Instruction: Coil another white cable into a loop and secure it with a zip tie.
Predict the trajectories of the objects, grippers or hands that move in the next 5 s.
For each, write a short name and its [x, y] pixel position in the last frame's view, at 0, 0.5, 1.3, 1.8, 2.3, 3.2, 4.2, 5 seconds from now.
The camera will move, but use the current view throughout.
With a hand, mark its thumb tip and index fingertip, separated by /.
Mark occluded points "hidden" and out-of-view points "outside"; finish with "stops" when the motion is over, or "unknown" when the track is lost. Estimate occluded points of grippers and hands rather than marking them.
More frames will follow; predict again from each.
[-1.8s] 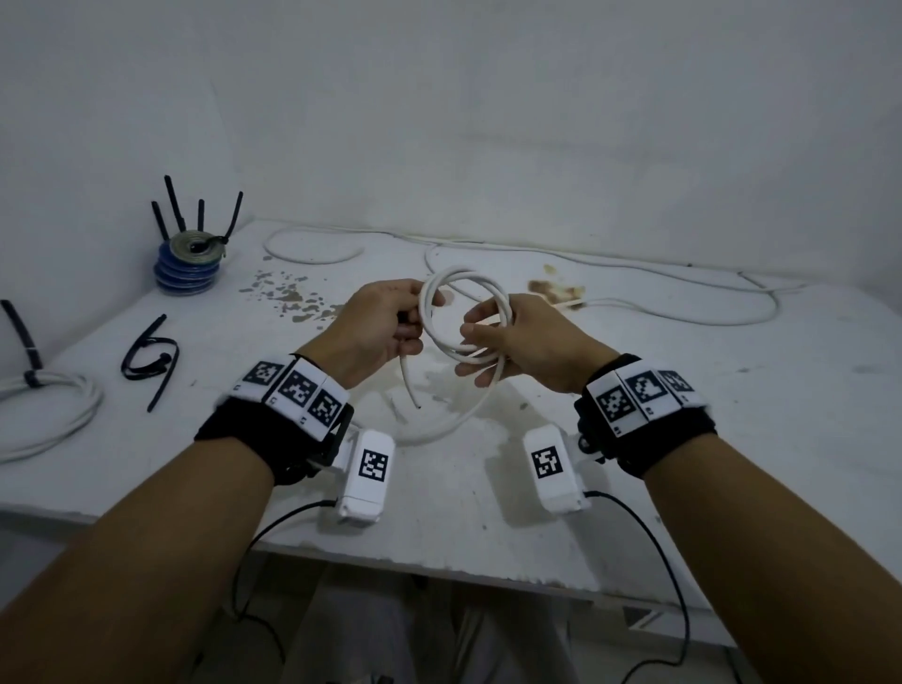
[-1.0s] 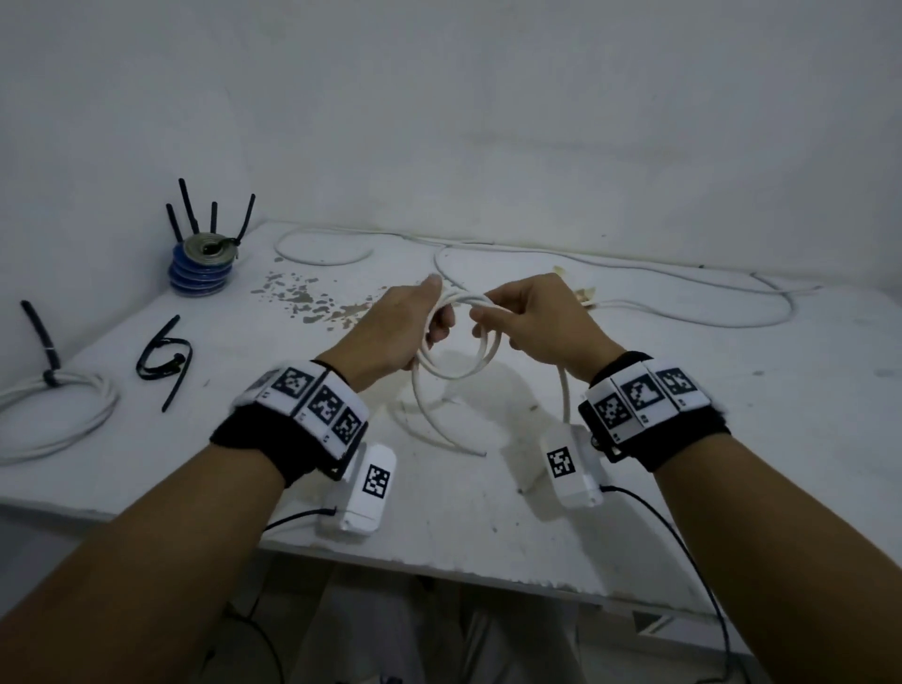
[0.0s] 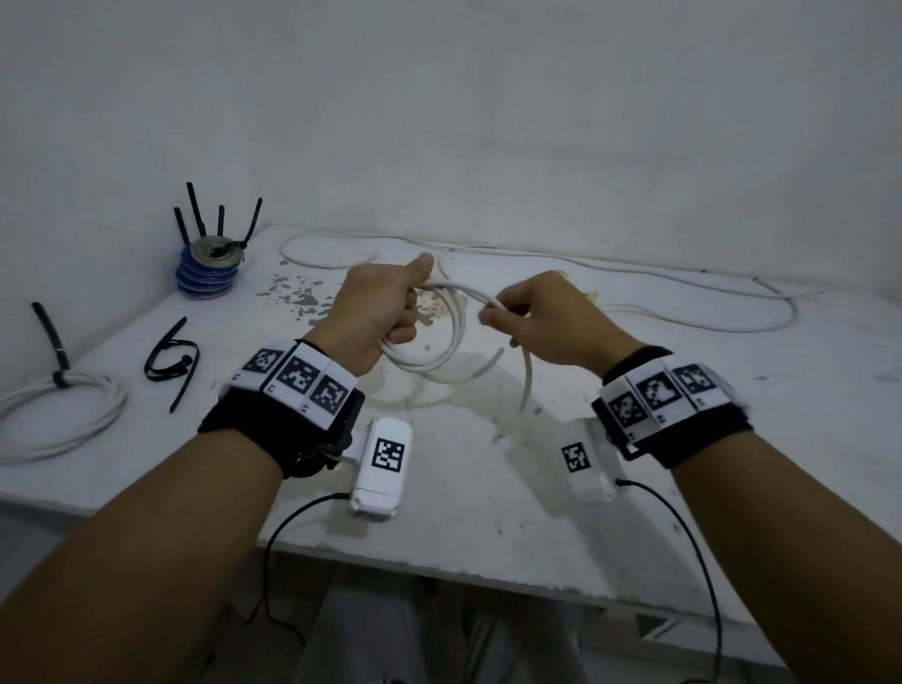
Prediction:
white cable: [428, 327] [439, 341] [450, 307] [416, 344] [420, 350] [434, 322] [450, 323] [437, 310]
left hand: [432, 262]/[414, 283] [441, 270]/[461, 302] [416, 267]/[430, 272] [380, 254]/[411, 326] [425, 291]/[437, 331] [412, 268]/[439, 296] [412, 311]/[413, 336] [415, 302]/[386, 318]
right hand: [479, 310]/[494, 325] [494, 272]/[489, 313] [423, 334]/[449, 351] [488, 351]/[496, 347] [495, 324]/[493, 328] [452, 321]/[455, 336] [465, 310]/[477, 324] [457, 311]/[465, 333]

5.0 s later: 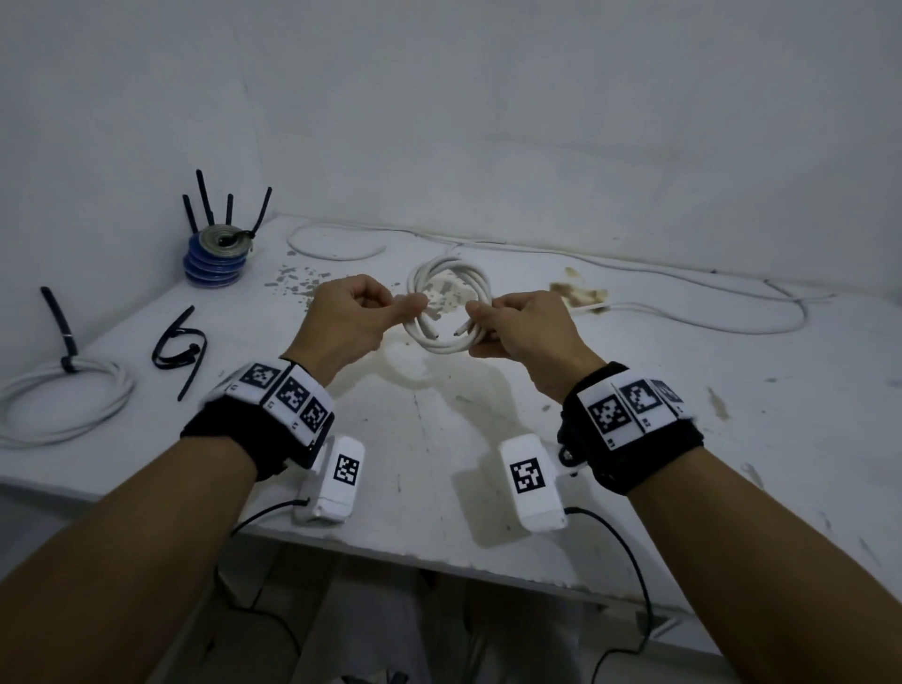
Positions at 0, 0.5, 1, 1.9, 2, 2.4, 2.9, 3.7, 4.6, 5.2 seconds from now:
white cable: [448, 305] [427, 299] [435, 307] [305, 314] [257, 327] [92, 363] [88, 365] [303, 328] [404, 344] [406, 350]
black zip tie: [200, 344] [200, 344] [200, 344] [200, 344] [200, 344] [200, 344] [236, 351] [372, 325] [464, 371] [437, 364]
left hand: [426, 295]/[397, 311] [435, 300]/[412, 312] [431, 305]/[429, 307] [265, 258]/[297, 304] [209, 275]/[248, 314] [31, 291]/[93, 337] [40, 317]/[76, 338] [266, 283]/[308, 301] [393, 280]/[397, 316] [387, 282]/[392, 316]
right hand: [468, 305]/[476, 328] [450, 289]/[448, 316] [459, 304]/[456, 302] [326, 285]/[330, 311] [279, 298]/[287, 320] [206, 331]/[201, 342] [217, 323]/[227, 319] [372, 262]/[372, 266] [450, 315]/[446, 319] [423, 328]/[430, 318]

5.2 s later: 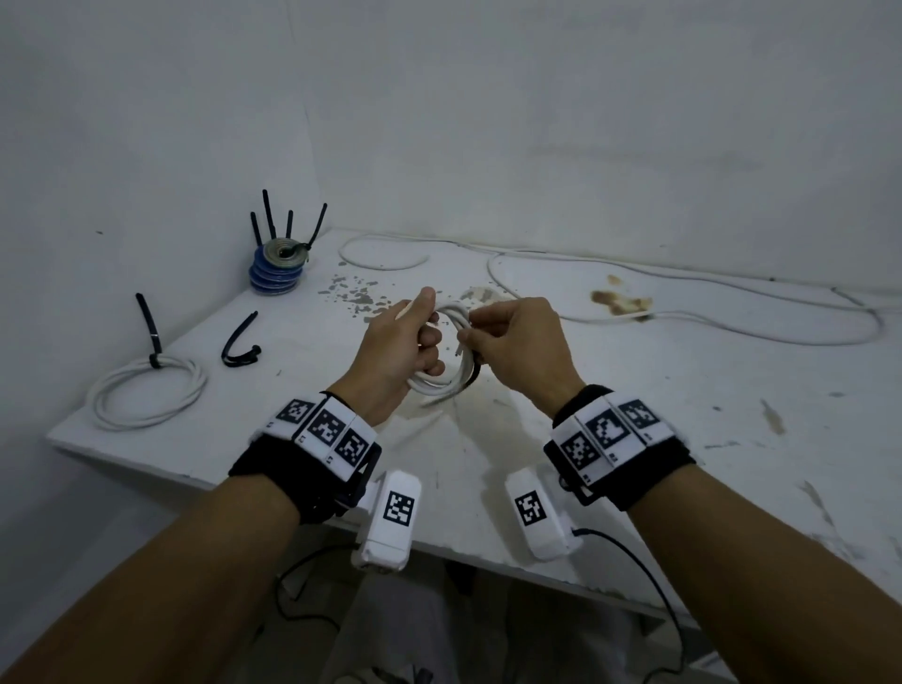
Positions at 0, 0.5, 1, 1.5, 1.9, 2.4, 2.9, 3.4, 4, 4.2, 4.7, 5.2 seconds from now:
white cable: [445, 353] [427, 333] [413, 338] [424, 339] [427, 349] [429, 360] [441, 355] [444, 359] [445, 358] [436, 360] [443, 360] [429, 367]
black zip tie: [475, 367] [473, 345] [467, 316] [443, 311] [430, 327] [442, 331] [456, 339] [453, 340] [451, 339] [444, 324] [430, 316] [450, 307]
left hand: [429, 289]/[433, 320] [404, 306]/[426, 309] [393, 315]/[397, 323] [409, 297]/[407, 308] [387, 297]/[406, 282] [414, 295]/[432, 282] [439, 310]/[455, 330] [434, 301]/[455, 303] [431, 307]/[454, 313] [429, 302]/[456, 309] [438, 285]/[461, 307] [444, 296]/[454, 293]
right hand: [462, 332]/[469, 323] [498, 292]/[505, 297] [497, 257]/[503, 267] [456, 285]/[472, 288] [447, 290]/[468, 295] [454, 294]/[460, 283] [456, 299]/[458, 291] [453, 297]/[455, 291] [457, 297]/[458, 291] [453, 287]/[441, 308] [448, 275]/[452, 295] [468, 260]/[465, 289]

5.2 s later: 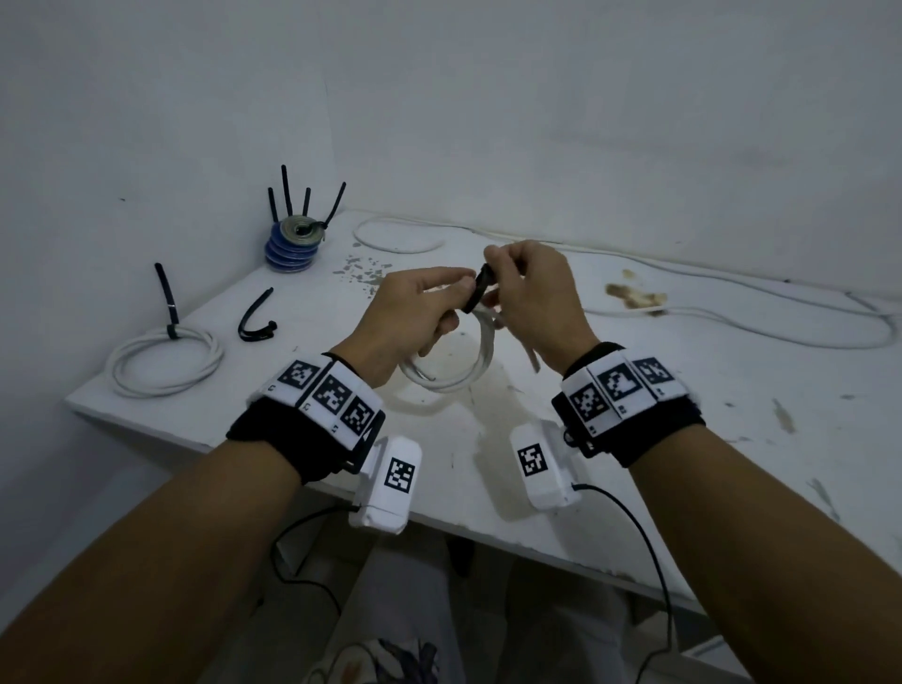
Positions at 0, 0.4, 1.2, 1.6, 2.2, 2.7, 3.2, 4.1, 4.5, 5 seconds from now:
white cable: [448, 350] [440, 351] [452, 352] [432, 352] [441, 334] [432, 332] [384, 302] [219, 307] [212, 309] [203, 336]
black zip tie: [478, 289] [463, 301] [474, 268] [430, 267] [414, 261] [402, 252] [363, 217] [187, 224] [168, 220] [166, 270]
left hand: [468, 280]/[477, 277] [470, 256]/[478, 304] [478, 277]/[481, 309] [432, 280]/[441, 307] [421, 276]/[427, 286] [412, 271]/[424, 289] [308, 330]/[352, 296] [107, 332]/[111, 306] [101, 326]/[99, 316] [114, 339]/[109, 331]
right hand: [493, 245]/[488, 273] [473, 248]/[473, 268] [475, 241]/[473, 266] [459, 262]/[463, 292] [450, 321]/[466, 318] [442, 319]/[454, 313] [385, 291]/[395, 287] [181, 296]/[190, 301] [158, 304]/[179, 302] [154, 331]/[173, 334]

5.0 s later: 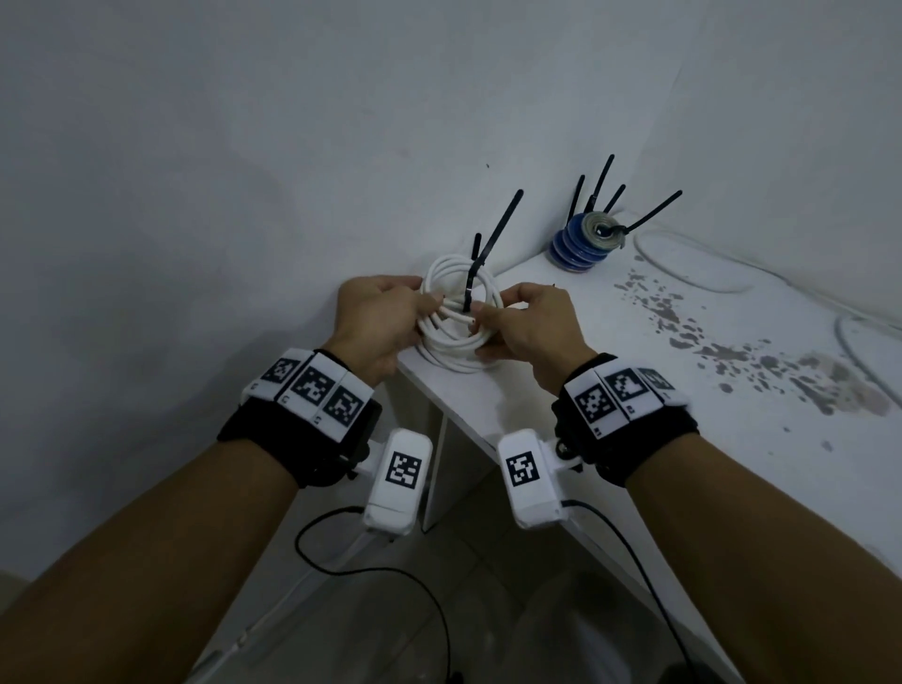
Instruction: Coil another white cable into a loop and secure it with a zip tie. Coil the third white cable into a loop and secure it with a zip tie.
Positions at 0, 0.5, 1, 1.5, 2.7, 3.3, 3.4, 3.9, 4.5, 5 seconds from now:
white cable: [461, 303] [458, 322] [456, 329] [423, 315] stops
black zip tie: [490, 244] [480, 269] [481, 274] [492, 273] stops
white cable: [874, 382] [874, 382] [874, 382] [874, 382] outside outside outside outside outside outside
left hand: [438, 302]/[431, 291] [453, 316]/[438, 324] [446, 381]/[416, 334] [697, 352]/[661, 285] outside outside outside [894, 318]/outside outside/[868, 395] outside
right hand: [472, 306]/[483, 314] [474, 314]/[492, 327] [475, 317]/[502, 345] [722, 340]/[740, 363] outside outside outside outside outside outside

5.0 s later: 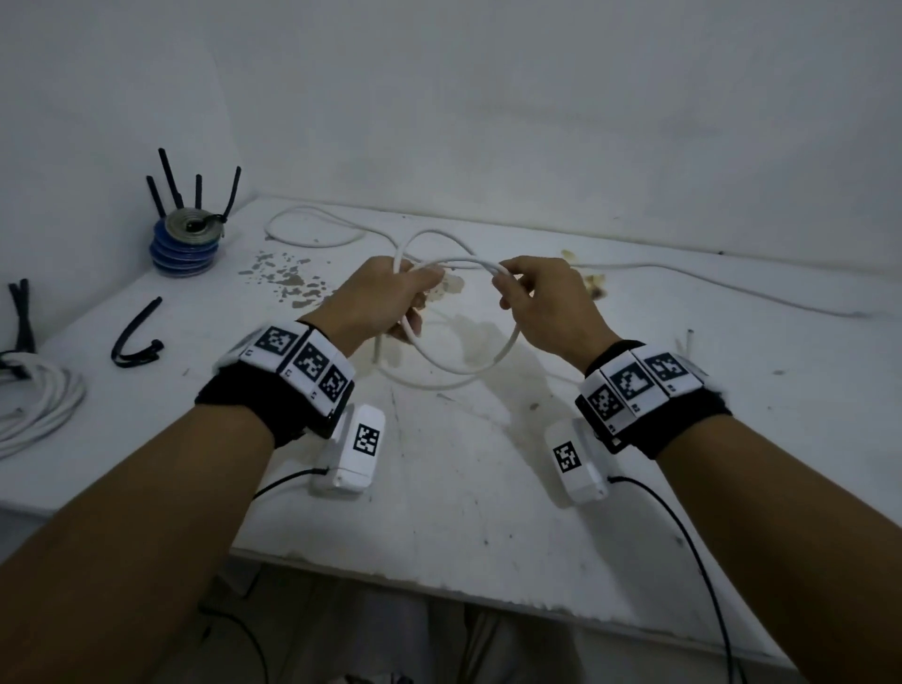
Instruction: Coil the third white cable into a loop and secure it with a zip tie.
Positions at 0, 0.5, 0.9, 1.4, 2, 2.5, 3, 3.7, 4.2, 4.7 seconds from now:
white cable: [447, 300] [491, 299] [483, 283] [464, 229] [469, 268] [472, 289] [492, 276] [419, 250] [452, 276] [416, 295]
left hand: [443, 266]/[433, 292] [393, 272]/[395, 309] [428, 221]/[422, 275] [426, 197]/[445, 225] [425, 248]/[439, 280] [434, 258]/[448, 289] [469, 238]/[463, 260] [368, 196]/[375, 225] [420, 232]/[427, 255] [413, 229]/[424, 268]
right hand: [500, 268]/[492, 277] [549, 274]/[541, 288] [571, 236]/[567, 247] [567, 242]/[561, 241] [560, 266]/[560, 256] [500, 255]/[501, 275] [483, 252]/[465, 285] [563, 324]/[549, 318] [487, 325]/[481, 326] [538, 313]/[543, 296]

